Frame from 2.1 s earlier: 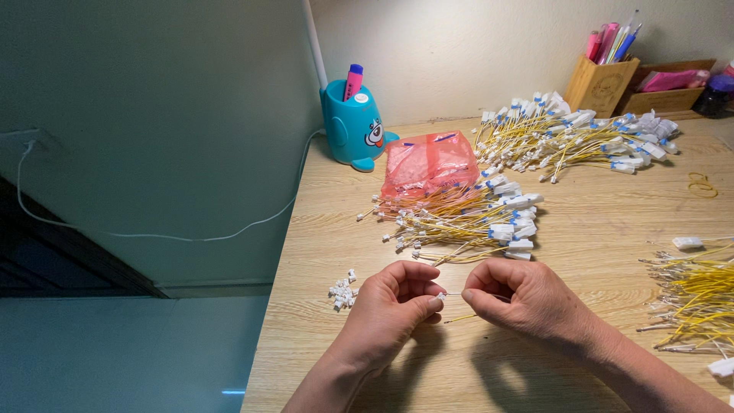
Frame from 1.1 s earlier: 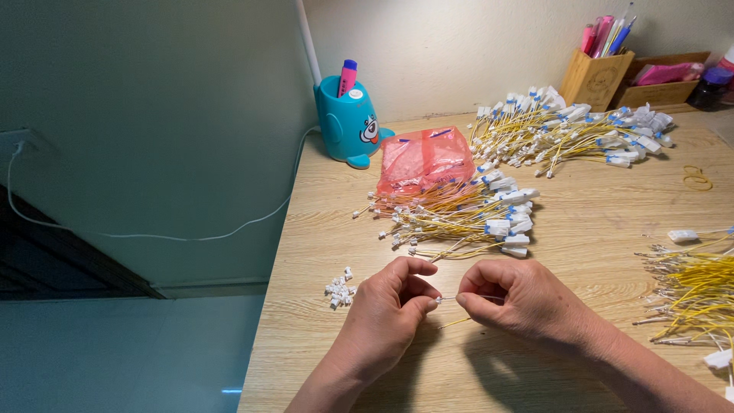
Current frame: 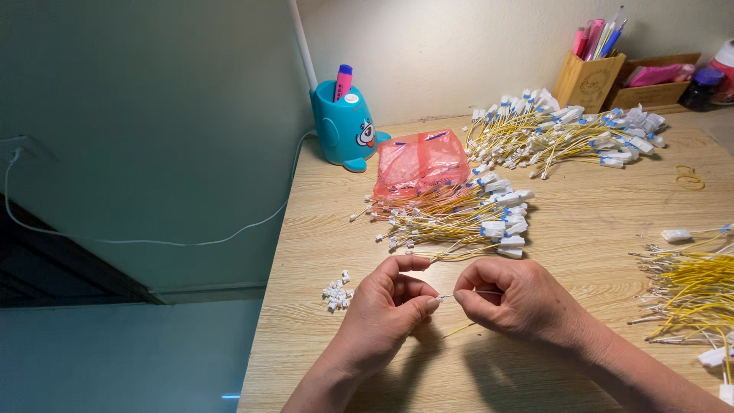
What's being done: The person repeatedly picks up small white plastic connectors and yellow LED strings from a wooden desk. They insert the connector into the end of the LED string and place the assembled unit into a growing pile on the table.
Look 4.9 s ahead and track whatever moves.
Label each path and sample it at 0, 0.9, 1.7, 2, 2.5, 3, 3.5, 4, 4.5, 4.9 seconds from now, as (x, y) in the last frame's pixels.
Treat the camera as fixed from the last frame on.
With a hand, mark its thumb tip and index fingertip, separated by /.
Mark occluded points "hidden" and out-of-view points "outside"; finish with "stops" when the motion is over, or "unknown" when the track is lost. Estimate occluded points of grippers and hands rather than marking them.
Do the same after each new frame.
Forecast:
yellow LED string with white and blue end: (460, 314) (469, 299) (450, 319) (449, 322) (450, 320) (462, 306) (459, 314) (458, 316) (456, 320) (454, 322)

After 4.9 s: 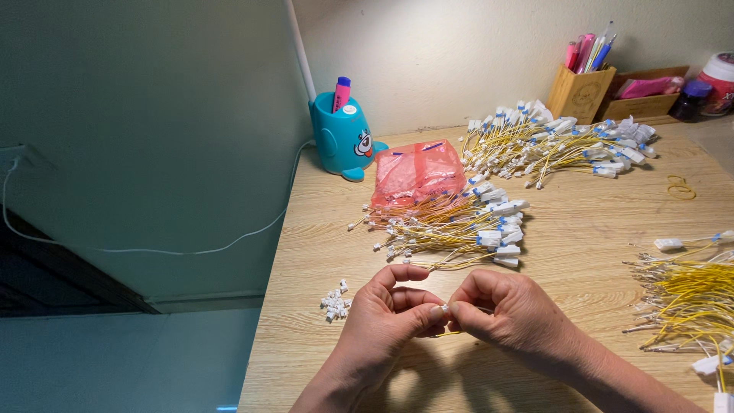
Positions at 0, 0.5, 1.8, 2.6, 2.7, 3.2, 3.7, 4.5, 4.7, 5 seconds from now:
yellow LED string with white and blue end: (451, 332) (464, 292) (441, 297) (443, 291) (443, 291) (442, 292) (440, 294) (445, 300) stops
small white plastic connector: (445, 307) (428, 292) (422, 288) (429, 293) (428, 292) (429, 293) (431, 295) (436, 298) (438, 300) (442, 302)
left hand: (444, 309)/(426, 280) (428, 292)/(411, 267) (419, 286)/(404, 271) (426, 292)/(412, 275) (426, 292)/(412, 275) (427, 293)/(413, 276) (428, 293)/(415, 277) (433, 298)/(420, 277) (433, 299)/(419, 278) (439, 302)/(424, 280)
right hand: (451, 310)/(457, 318) (449, 299)/(443, 291) (445, 295)/(454, 298) (450, 291)/(455, 297) (452, 289)/(457, 296) (450, 289)/(457, 299) (445, 292)/(452, 300) (449, 297)/(455, 305) stops

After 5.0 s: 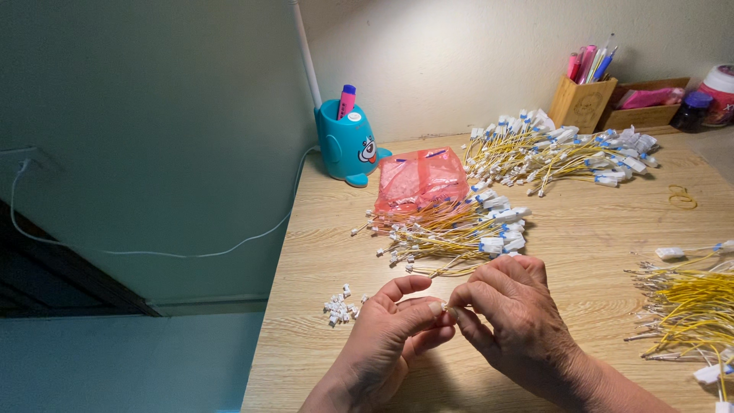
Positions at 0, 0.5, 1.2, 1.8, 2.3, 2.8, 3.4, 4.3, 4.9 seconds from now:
yellow LED string with white and blue end: (451, 307) (452, 290) (449, 285) (461, 274) (467, 272) (461, 273) (457, 274) stops
small white plastic connector: (444, 306) (424, 288) (405, 283) (401, 284) (404, 284) (396, 283) stops
left hand: (441, 307)/(426, 285) (422, 291)/(409, 270) (403, 287)/(391, 263) (400, 284)/(391, 273) (403, 286)/(400, 274) (395, 284)/(381, 271) (396, 284)/(375, 273) (392, 286)/(371, 275) (389, 284)/(360, 275)
right hand: (451, 306)/(457, 312) (457, 299)/(457, 292) (466, 307)/(459, 312) (511, 271)/(498, 268) (511, 272)/(490, 255) (510, 278)/(496, 239) (507, 280)/(495, 242) (505, 277)/(494, 236) (503, 278)/(493, 235)

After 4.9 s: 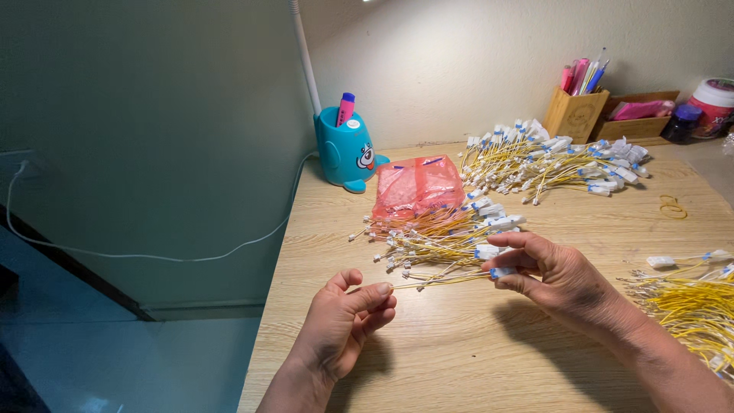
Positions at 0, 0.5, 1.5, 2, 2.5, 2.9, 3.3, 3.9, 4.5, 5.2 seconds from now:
small white plastic connector: (390, 288) (395, 282) (421, 289) (418, 280) stops
yellow LED string with white and blue end: (690, 259) (690, 259) (690, 259) (690, 259) (690, 259) (690, 259) (690, 259) (673, 266) (478, 280) (478, 289)
left hand: (387, 289)/(359, 280) (390, 284)/(368, 272) (358, 269)/(353, 255) (313, 258)/(316, 247) (375, 304)/(361, 293) (365, 301)/(363, 305) (384, 292)/(386, 288) (382, 288)/(387, 277) (415, 292)/(421, 286) (432, 316)/(432, 323)
right hand: (500, 285)/(491, 242) (500, 281)/(489, 240) (489, 252)/(487, 228) (470, 270)/(464, 230) (529, 269)/(520, 228) (679, 222)/(673, 211) (686, 255)/(673, 256) (652, 267)/(644, 260) (530, 248)/(517, 223) (514, 282)/(501, 267)

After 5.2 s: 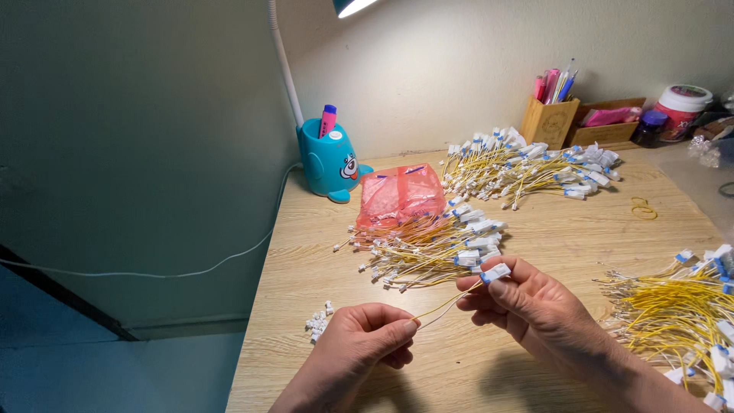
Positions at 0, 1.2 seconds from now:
yellow LED string with white and blue end: (456, 297) (454, 357)
left hand: (417, 324)/(417, 331) (386, 321)/(397, 316)
right hand: (496, 287)/(483, 273) (480, 324)/(478, 315)

